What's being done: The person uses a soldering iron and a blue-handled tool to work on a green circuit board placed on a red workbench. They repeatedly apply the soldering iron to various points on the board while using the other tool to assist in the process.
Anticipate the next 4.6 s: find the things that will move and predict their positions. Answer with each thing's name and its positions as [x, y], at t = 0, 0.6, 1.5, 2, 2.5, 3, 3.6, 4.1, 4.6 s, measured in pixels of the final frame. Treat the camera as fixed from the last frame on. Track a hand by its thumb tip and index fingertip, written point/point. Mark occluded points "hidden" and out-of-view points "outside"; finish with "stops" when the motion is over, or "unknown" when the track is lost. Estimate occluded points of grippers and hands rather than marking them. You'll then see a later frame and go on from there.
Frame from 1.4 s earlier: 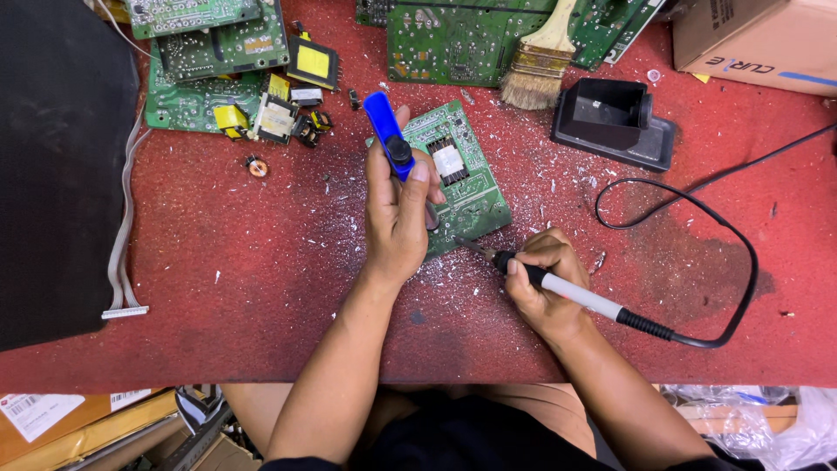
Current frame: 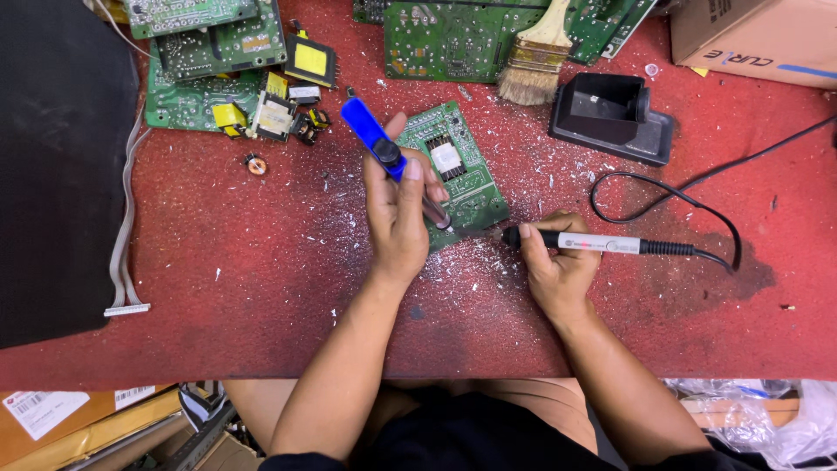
soldering iron with white and black handle: [575, 241] [598, 238] [580, 241] [569, 243] [599, 228] [586, 229] [580, 226] [576, 226] [564, 201]
blue and silver desoldering pump: [398, 170] [401, 170] [335, 180] [349, 186] [383, 183] [386, 236] stops
left hand: [413, 166]/[404, 126] [413, 170]/[423, 141] [321, 153]/[285, 103] [367, 166]/[373, 147] [426, 170]/[408, 151] [440, 259]/[419, 191] [442, 247]/[419, 190] stops
right hand: [526, 228]/[536, 233] [564, 215]/[569, 223] [539, 223]/[545, 226] [523, 231]/[534, 220] [567, 213]/[570, 200] [545, 219]/[545, 215] [540, 217]/[538, 211] [529, 222]/[530, 214] [514, 210]/[521, 200]

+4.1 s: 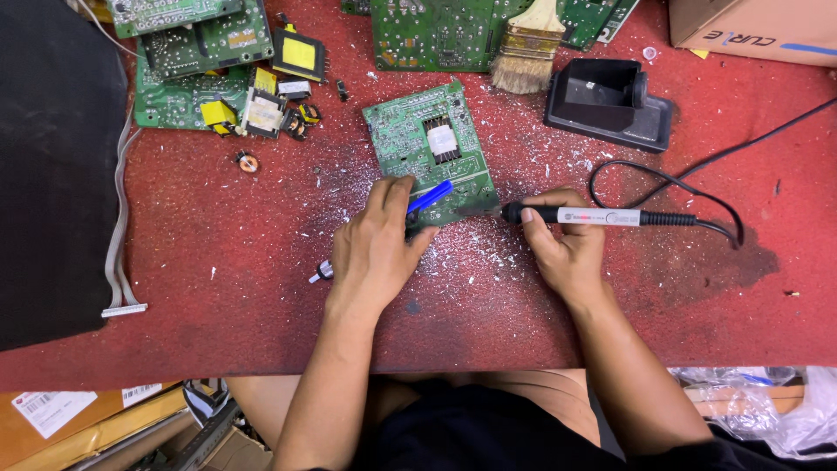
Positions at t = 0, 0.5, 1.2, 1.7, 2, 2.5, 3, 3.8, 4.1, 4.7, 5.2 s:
soldering iron with white and black handle: [572, 216] [558, 191] [557, 188] [558, 188] [560, 186] [563, 181] stops
blue and silver desoldering pump: [381, 232] [382, 233] [381, 229] [357, 140] [355, 150] [380, 155] [395, 157] [355, 174] [358, 183] [354, 173] [372, 176]
left hand: [434, 242]/[412, 184] [433, 240]/[412, 186] [435, 236]/[406, 180] [356, 129]/[335, 76] [353, 133]/[342, 106] [387, 139]/[380, 113] [405, 147]/[404, 120] [252, 185]/[371, 193] [287, 152]/[372, 195] [315, 147]/[349, 121] [339, 156]/[385, 150]
right hand: [524, 212]/[525, 204] [507, 201]/[514, 191] [503, 193]/[512, 184] [502, 195]/[515, 186] [506, 195]/[513, 184] [511, 195]/[514, 184] [512, 193]/[513, 180] [512, 193]/[513, 178] stops

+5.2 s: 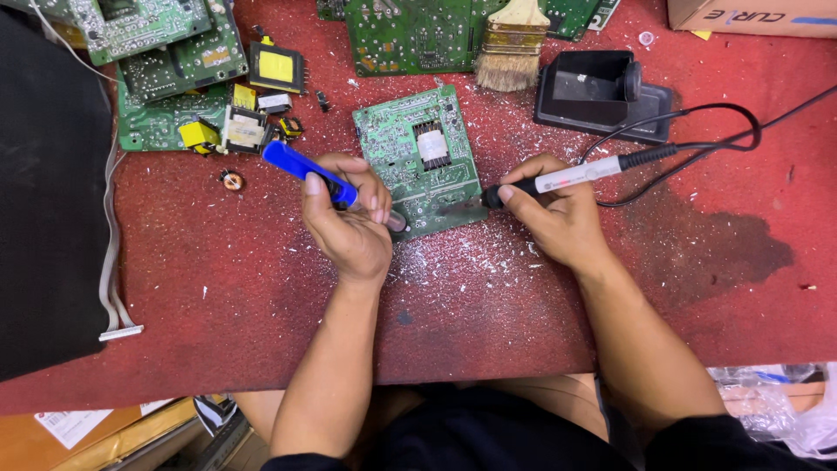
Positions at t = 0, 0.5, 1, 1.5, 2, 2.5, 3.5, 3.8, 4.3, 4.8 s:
soldering iron with white and black handle: [553, 181] [555, 173] [557, 172] [558, 167] [551, 171] [562, 160] [562, 160] [560, 159] [550, 160] [553, 162]
right hand: [502, 192]/[505, 182] [506, 182]/[509, 176] [510, 182]/[511, 177] [513, 177]/[515, 172] [503, 182]/[504, 179] [517, 166]/[517, 167] [517, 165]/[519, 170] [514, 165]/[514, 168] stops

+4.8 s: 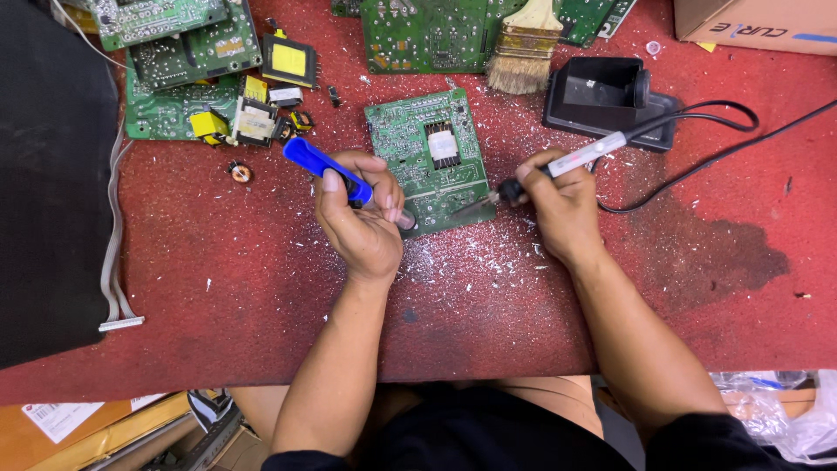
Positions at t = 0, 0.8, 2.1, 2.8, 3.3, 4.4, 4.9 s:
soldering iron with white and black handle: [562, 165] [568, 158] [560, 163] [569, 158] [563, 160] [565, 185] [567, 188]
right hand: [521, 169]/[522, 170] [526, 162]/[525, 166] [519, 167]/[519, 173] [528, 159]/[527, 165] [521, 165]/[520, 168] [519, 184]/[521, 188] [520, 185]/[521, 189]

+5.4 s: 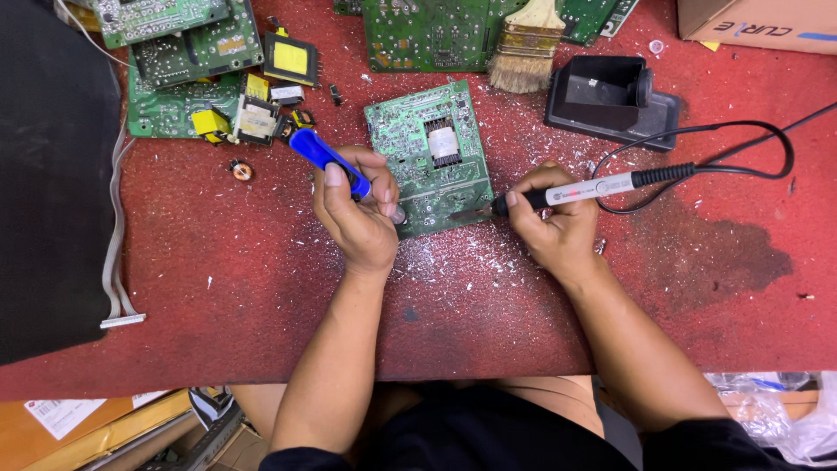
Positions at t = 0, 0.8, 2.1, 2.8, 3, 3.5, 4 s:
soldering iron with white and black handle: [564, 195] [554, 203] [556, 190] [562, 190] [560, 190] [562, 183] [564, 170]
blue and silver desoldering pump: [356, 183] [359, 183] [358, 184] [359, 184] [359, 184] [362, 184] [427, 158]
left hand: [331, 166]/[380, 160] [336, 166]/[384, 163] [337, 169]/[382, 165] [334, 167]/[382, 163] [336, 169]/[382, 163] [340, 170]/[386, 164] [451, 146]/[451, 105]
right hand: [509, 192]/[516, 194] [493, 209]/[503, 198] [522, 200]/[537, 177] [530, 195]/[535, 184] [529, 195]/[534, 185] [530, 191]/[536, 179] [528, 179]/[533, 169]

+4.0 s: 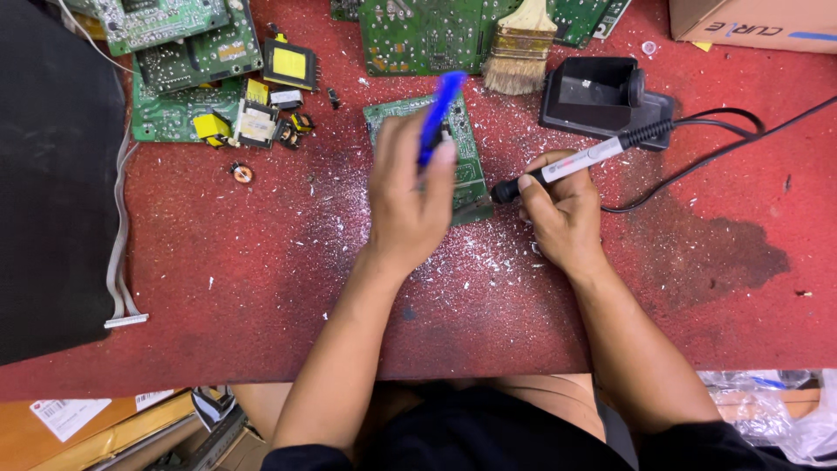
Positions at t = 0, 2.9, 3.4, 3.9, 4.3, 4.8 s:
soldering iron with white and black handle: [558, 169] [545, 187] stops
blue and silver desoldering pump: [421, 157] [418, 173] [419, 166] [389, 174] [357, 162] [385, 149]
left hand: [444, 144]/[444, 105] [218, 391]/[230, 393] [422, 186]/[391, 122] [399, 187]/[380, 158] [366, 177]/[351, 154] [384, 147]/[394, 116]
right hand: [523, 178]/[528, 168] [509, 197]/[515, 188] stops

